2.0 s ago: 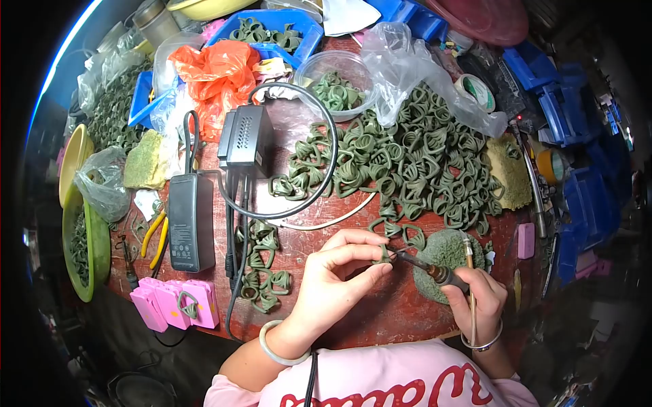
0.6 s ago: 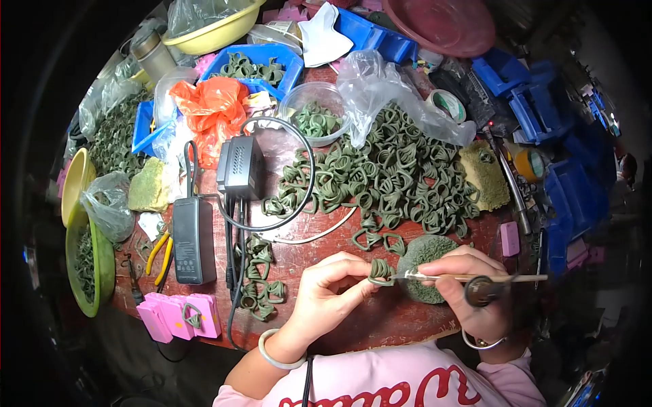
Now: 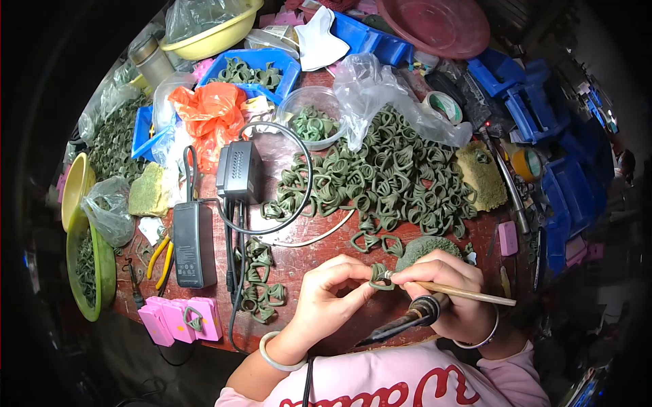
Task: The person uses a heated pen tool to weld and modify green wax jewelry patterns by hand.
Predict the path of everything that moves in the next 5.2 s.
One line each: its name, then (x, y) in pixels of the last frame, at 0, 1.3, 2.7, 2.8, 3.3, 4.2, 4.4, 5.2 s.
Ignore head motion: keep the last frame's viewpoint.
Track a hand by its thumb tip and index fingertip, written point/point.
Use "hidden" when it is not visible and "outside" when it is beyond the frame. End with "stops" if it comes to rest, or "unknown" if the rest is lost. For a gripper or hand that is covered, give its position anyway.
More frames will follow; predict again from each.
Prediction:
heated wax pen: (420, 311) (440, 274) (443, 269) (443, 268) (460, 239) (427, 285) stops
wooden-handled craft knife: (448, 290) (474, 263) (485, 255) (484, 255) (486, 248) (464, 291) stops
green wax ring pattern: (381, 277) (380, 276) (375, 274) (374, 271) (357, 262) (363, 275) stops
left hand: (373, 286)/(374, 277) (373, 286)/(376, 275) (374, 287)/(378, 276) (374, 286)/(377, 276) (366, 274)/(368, 266) (364, 290)/(373, 280) stops
right hand: (408, 287)/(401, 277) (421, 275)/(419, 262) (425, 275)/(421, 264) (423, 274)/(418, 265) (440, 253)/(433, 245) (430, 298)/(446, 275) stops

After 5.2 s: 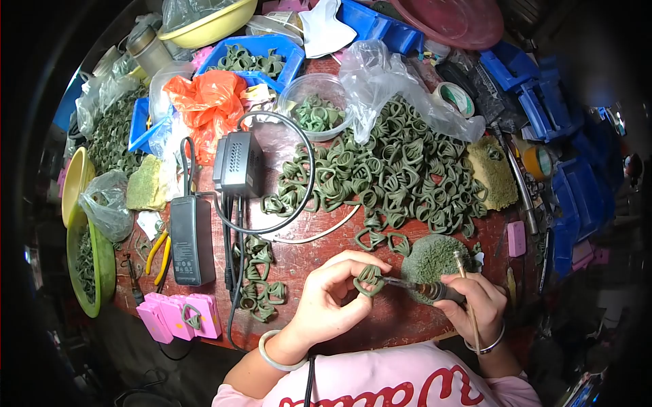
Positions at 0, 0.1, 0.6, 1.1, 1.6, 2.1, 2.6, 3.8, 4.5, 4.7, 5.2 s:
heated wax pen: (432, 290) (430, 292) (390, 241) (400, 242) (429, 273) (431, 286) (429, 286) (473, 270) (438, 289) stops
wooden-handled craft knife: (469, 298) (469, 299) (428, 265) (442, 274) (464, 285) (465, 294) (464, 294) (503, 289) (474, 296) stops
green wax ring pattern: (369, 280) (368, 280) (365, 297) (350, 280) hidden hidden hidden (347, 280) stops
green wax ring pattern: (398, 243) (398, 243) (397, 248) (395, 254) (370, 269) (364, 265) (364, 266) (373, 276) (384, 276) stops
left hand: (370, 294)/(378, 284) (370, 293)/(378, 284) (372, 275)/(370, 289) (374, 274)/(372, 263) (363, 271)/(370, 243) (359, 266)/(368, 244) (359, 266)/(369, 245) (374, 280)/(371, 266) (379, 287)/(372, 273) stops
right hand: (432, 304)/(451, 282) (434, 304)/(454, 282) (410, 259)/(422, 243) (406, 266)/(421, 249) (416, 296)/(440, 273) (429, 300)/(446, 278) (429, 299)/(446, 281) (476, 284)/(492, 276) (438, 303)/(457, 283) stops

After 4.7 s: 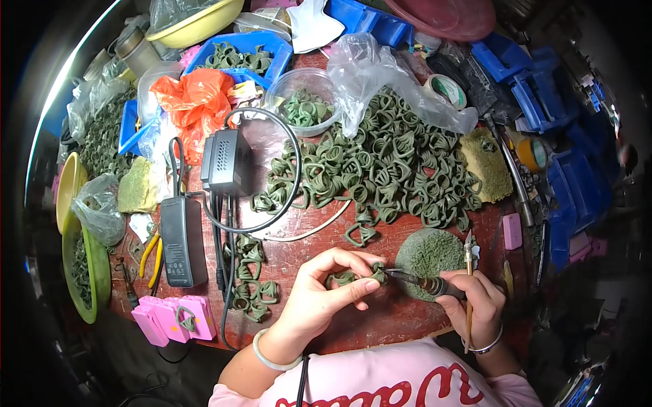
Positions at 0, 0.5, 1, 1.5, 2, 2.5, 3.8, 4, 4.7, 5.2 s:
heated wax pen: (432, 285) (432, 286) (467, 267) (464, 265) (470, 261) (437, 286) (444, 290) (441, 291) stops
wooden-handled craft knife: (469, 291) (470, 291) (494, 287) (493, 285) (500, 283) (472, 294) (496, 299) stops
left hand: (372, 285)/(365, 271) (372, 285)/(364, 271) (376, 288)/(370, 276) (378, 293)/(373, 281) (376, 288)/(371, 277) (377, 288)/(370, 277) stops
right hand: (434, 298)/(452, 280) (436, 298)/(454, 280) (469, 280)/(485, 273) (470, 278)/(486, 273) (472, 277)/(487, 273) (440, 299)/(456, 281) (451, 304)/(478, 282) (450, 303)/(474, 282) stops

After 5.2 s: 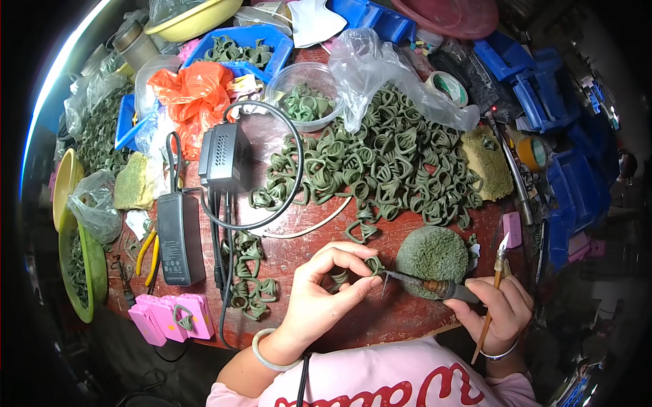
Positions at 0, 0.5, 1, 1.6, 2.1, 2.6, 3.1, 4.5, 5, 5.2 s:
heated wax pen: (441, 289) (441, 289) (442, 278) (433, 284) (433, 283) (433, 284) (443, 278) (450, 271) (449, 272) (452, 262)
wooden-handled craft knife: (494, 297) (494, 297) (478, 292) (472, 296) (472, 296) (472, 296) (475, 292) (476, 291) (476, 291) (479, 285)
green wax ring pattern: hidden (373, 267) (378, 268) (379, 269) (379, 269) (379, 269) (379, 269) (373, 259) (371, 254) (366, 269)
right hand: (450, 301)/(474, 282) (450, 302)/(475, 284) (445, 295)/(462, 277) (436, 298)/(453, 277) (436, 297)/(453, 276) (435, 298)/(454, 278) (446, 294)/(460, 278) (446, 286)/(462, 275) (446, 286)/(462, 275) (449, 278)/(465, 269)

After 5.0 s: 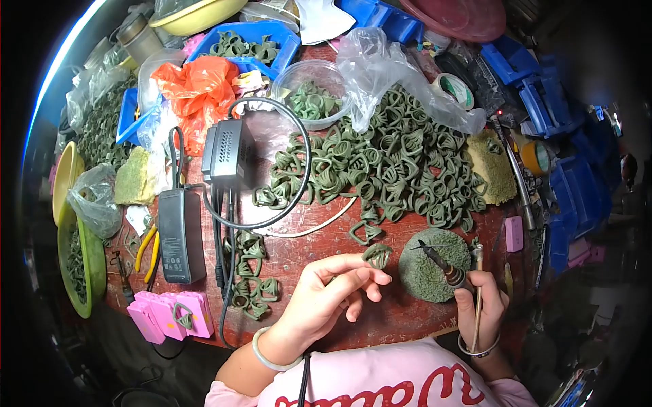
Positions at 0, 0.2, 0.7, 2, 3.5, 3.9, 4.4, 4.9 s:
heated wax pen: (452, 275) (455, 265) (388, 172) (495, 290) (473, 281) (463, 266) (449, 268) (450, 266)
wooden-handled craft knife: (479, 295) (482, 289) (432, 192) (465, 277) (468, 270) (489, 281) (473, 288) (473, 287)
green wax ring pattern: (376, 255) (370, 270) (379, 274) (356, 260) (360, 271) (343, 252) (341, 249) (338, 247)
green wax ring pattern: hidden hidden hidden (374, 278) (376, 290) (361, 272) (369, 268) (374, 264)
left hand: (363, 267)/(378, 272) (349, 258)/(370, 271) (377, 280)/(386, 266) (368, 285)/(370, 256) (353, 283)/(383, 276) (342, 265)/(357, 256) (349, 260)/(357, 248) (347, 257)/(355, 246)
right hand: (449, 289)/(465, 279) (452, 281)/(468, 272) (416, 193)/(417, 180) (442, 284)/(433, 265) (424, 280)/(427, 272) (442, 277)/(461, 259) (435, 287)/(453, 272) (437, 283)/(455, 270)

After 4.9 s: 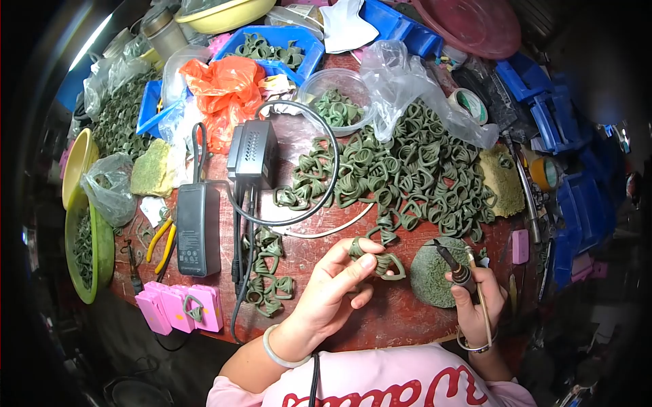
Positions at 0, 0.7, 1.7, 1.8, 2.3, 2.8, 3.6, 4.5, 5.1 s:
heated wax pen: (459, 273) (458, 269) (464, 248) (462, 225) (422, 194) (435, 280) (442, 284) (470, 249) (438, 196)
wooden-handled craft knife: (480, 293) (479, 292) (486, 277) (486, 246) (459, 209) (463, 287) (465, 286) (486, 268) (468, 225)
green wax ring pattern: (357, 248) (358, 249) (357, 255) (363, 259) (363, 261) (378, 266) (387, 268) (369, 263) (362, 254)
green wax ring pattern: (389, 267) (381, 263) (363, 288) (362, 286) (356, 278) (364, 289) (370, 298) (356, 288) (350, 286)
green wax ring pattern: hidden hidden hidden hidden hidden (399, 281) (404, 289) (397, 277) (386, 269)
left hand: (364, 258)/(372, 248) (363, 259)/(376, 246) (366, 268)/(374, 260) (372, 275)/(377, 262) (381, 283)/(379, 271) (395, 300)/(396, 272) (405, 315)/(407, 266) (394, 295)/(392, 264) (381, 283)/(379, 253)
right hand: (447, 288)/(463, 277) (447, 282)/(463, 275) (453, 263)/(467, 256) (451, 237)/(467, 231) (430, 217)/(444, 204) (411, 288)/(433, 282) (417, 290)/(436, 281) (444, 257)/(460, 253) (442, 222)/(456, 207)

